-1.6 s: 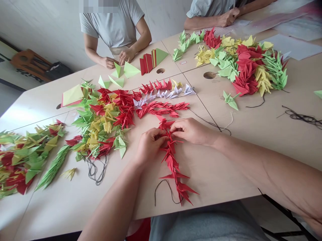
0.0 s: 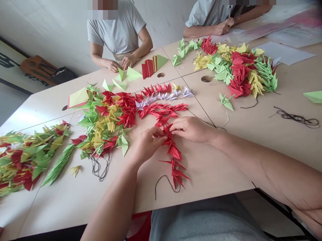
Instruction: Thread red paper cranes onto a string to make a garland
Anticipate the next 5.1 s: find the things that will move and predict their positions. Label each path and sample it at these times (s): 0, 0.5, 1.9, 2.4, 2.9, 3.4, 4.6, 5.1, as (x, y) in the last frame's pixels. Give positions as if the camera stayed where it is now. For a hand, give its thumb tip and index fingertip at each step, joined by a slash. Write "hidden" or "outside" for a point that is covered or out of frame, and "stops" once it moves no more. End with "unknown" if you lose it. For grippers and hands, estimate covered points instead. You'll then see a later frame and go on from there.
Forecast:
left hand: (166, 137)/(164, 138) (163, 136)/(166, 134) (167, 139)/(167, 137) (167, 140)/(167, 139) (169, 140)/(169, 140) (173, 143)/(169, 140) (165, 140)/(167, 140) (168, 142)/(168, 139)
right hand: (173, 132)/(169, 135) (172, 132)/(167, 135) (172, 136)/(168, 138) stops

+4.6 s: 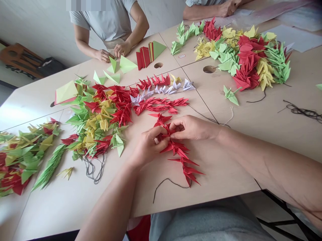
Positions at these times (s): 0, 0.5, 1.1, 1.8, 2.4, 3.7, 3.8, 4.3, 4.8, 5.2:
string of red paper cranes: (176, 145) (176, 145) (175, 146) (176, 145) (175, 145) (172, 140) stops

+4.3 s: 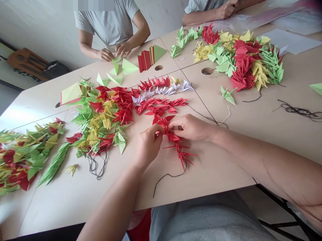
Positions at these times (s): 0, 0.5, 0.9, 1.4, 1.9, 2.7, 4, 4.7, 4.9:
left hand: (158, 135)/(163, 136) (168, 136)/(165, 134) stops

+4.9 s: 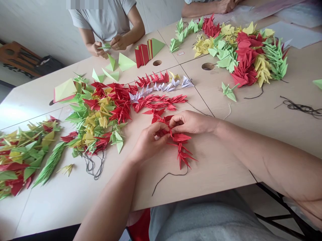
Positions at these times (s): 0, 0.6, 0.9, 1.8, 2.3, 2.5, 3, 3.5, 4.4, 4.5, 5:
string of red paper cranes: (174, 136) (174, 136) (174, 135) (171, 132) (170, 132) (170, 131) (170, 129) stops
left hand: (169, 135)/(168, 134) (169, 135)/(167, 136) (168, 133)/(165, 133) (165, 131)/(161, 131) (162, 130)/(162, 130) (161, 130)/(162, 129) (169, 133)/(164, 134) (170, 130)/(168, 132) (172, 132)/(166, 128) (171, 132)/(166, 128) (165, 130)/(163, 126)
right hand: (169, 133)/(170, 133) (170, 134)/(171, 133) (169, 132)/(173, 132) (169, 131)/(171, 131) (173, 134)/(171, 132) (173, 132)/(170, 131) (171, 124)/(168, 126) (171, 122)/(168, 124) (169, 126)/(169, 125) stops

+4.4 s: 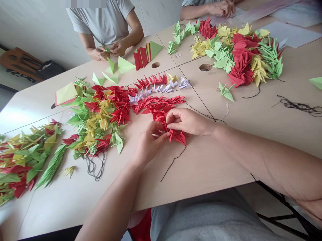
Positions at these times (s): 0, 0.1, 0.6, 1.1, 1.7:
left hand: (171, 133)/(165, 129) (170, 132)/(165, 129) (164, 131)/(163, 126) (165, 130)/(164, 129) (162, 129)/(162, 130)

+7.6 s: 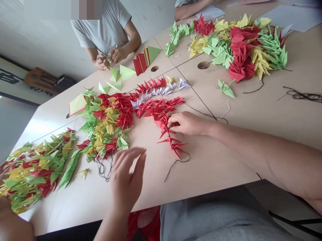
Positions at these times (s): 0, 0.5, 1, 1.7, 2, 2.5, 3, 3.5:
left hand: (143, 158)/(144, 153) (161, 133)/(162, 133) (162, 132)/(164, 132) (164, 131)/(161, 132) (165, 132)/(162, 132) (167, 134)/(163, 136) (167, 133)/(160, 134) (164, 130)/(158, 130)

